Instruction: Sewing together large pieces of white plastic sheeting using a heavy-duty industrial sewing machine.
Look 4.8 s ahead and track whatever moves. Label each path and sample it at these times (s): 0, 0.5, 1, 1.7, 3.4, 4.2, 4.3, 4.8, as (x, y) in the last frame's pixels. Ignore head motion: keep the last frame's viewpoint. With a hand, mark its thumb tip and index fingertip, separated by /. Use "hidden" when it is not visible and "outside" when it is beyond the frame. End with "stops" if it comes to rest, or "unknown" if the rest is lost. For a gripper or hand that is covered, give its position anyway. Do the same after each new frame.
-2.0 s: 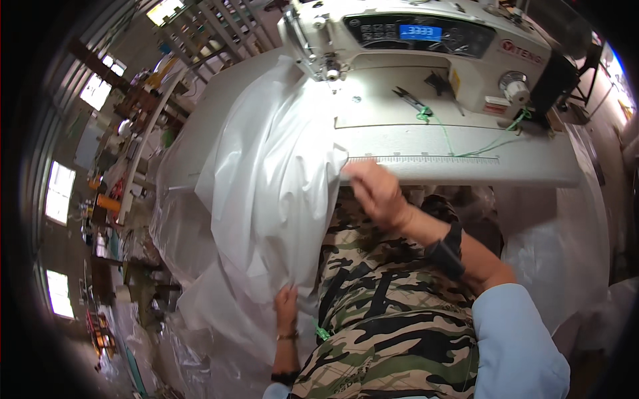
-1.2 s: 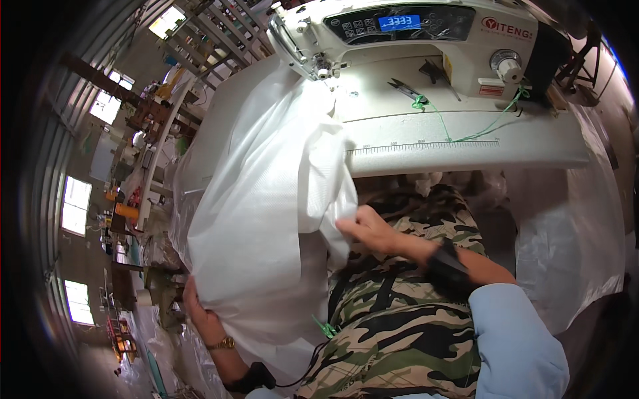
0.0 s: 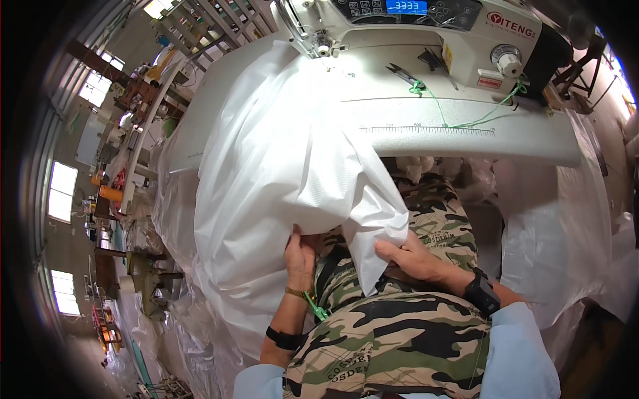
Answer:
white plastic sheeting: (285, 175) (280, 182) (280, 186) (289, 181) (277, 186) (278, 212) stops
left hand: (294, 226)/(303, 221) (242, 252)/(252, 248) (310, 258)/(299, 244) (296, 271)/(277, 268) (212, 215)/(216, 220) (319, 262)/(312, 264) (317, 260)/(310, 262) (322, 258)/(315, 257)
right hand: (377, 249)/(369, 242) (402, 241)/(413, 240) (330, 240)/(330, 231) (297, 322)/(291, 306) (303, 236)/(312, 234) (341, 239)/(349, 232) (336, 243)/(342, 230) (317, 253)/(313, 237)

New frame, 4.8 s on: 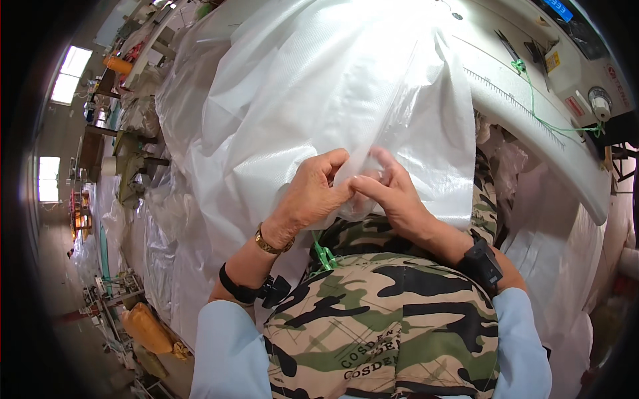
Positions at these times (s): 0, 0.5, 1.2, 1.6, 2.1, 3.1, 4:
white plastic sheeting: (329, 110) (329, 108) (340, 102) (348, 95) (339, 92) (342, 81) (301, 95)
left hand: (362, 181)/(352, 178) (331, 167)/(321, 165) (353, 173)/(361, 177) (366, 160)/(363, 178) (360, 158)/(349, 163) (297, 138)/(300, 136) (344, 175)/(344, 172)
right hand: (363, 172)/(356, 153) (383, 183)/(374, 184) (360, 195)/(367, 188) (370, 209)/(361, 191) (450, 174)/(452, 176) (385, 136)/(396, 110) (379, 115)/(381, 107)

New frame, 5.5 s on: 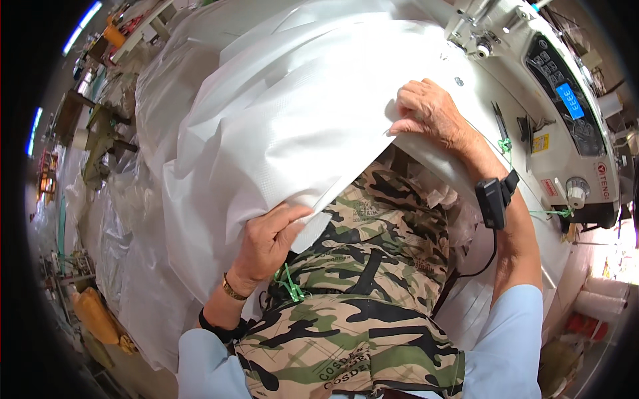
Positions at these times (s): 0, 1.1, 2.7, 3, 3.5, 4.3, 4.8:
white plastic sheeting: (285, 135) (341, 73) (315, 99) (310, 120) (316, 122) (349, 116) (351, 112)
left hand: (299, 224)/(304, 211) (366, 172)/(359, 172) (174, 246)/(188, 211) (111, 193)/(151, 158) (214, 209)/(228, 206) (287, 210)/(291, 204) (316, 152)/(308, 147)
right hand: (390, 132)/(410, 113) (404, 103)/(427, 84) (412, 132)/(418, 102) (428, 133)/(412, 132) (469, 213)/(474, 209) (276, 277)/(301, 254) (381, 137)/(379, 136)

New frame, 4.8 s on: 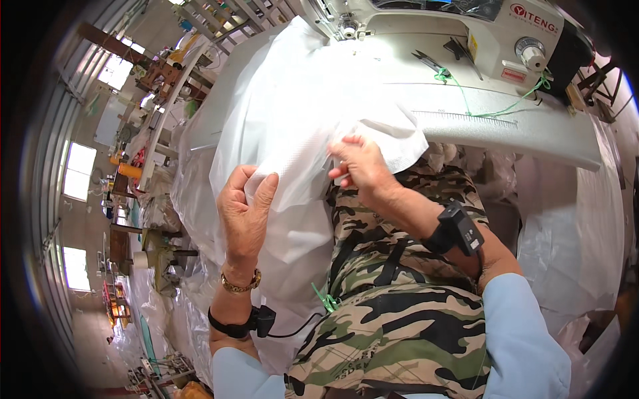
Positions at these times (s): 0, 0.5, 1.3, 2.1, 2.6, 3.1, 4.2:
white plastic sheeting: (295, 140) (293, 142) (295, 157) (291, 153) (269, 161) (266, 166) (270, 167)
left hand: (273, 174)/(271, 175) (273, 184)/(271, 185) (338, 216)/(341, 210) (330, 192)/(339, 188) (347, 185)/(352, 161) (340, 162)/(349, 168) (348, 185)/(349, 191)
right hand: (333, 142)/(340, 142) (333, 192)/(332, 196) (339, 244)/(348, 249) (407, 163)/(434, 143) (364, 161)/(362, 152) (353, 168)/(345, 157) (366, 191)/(363, 186)

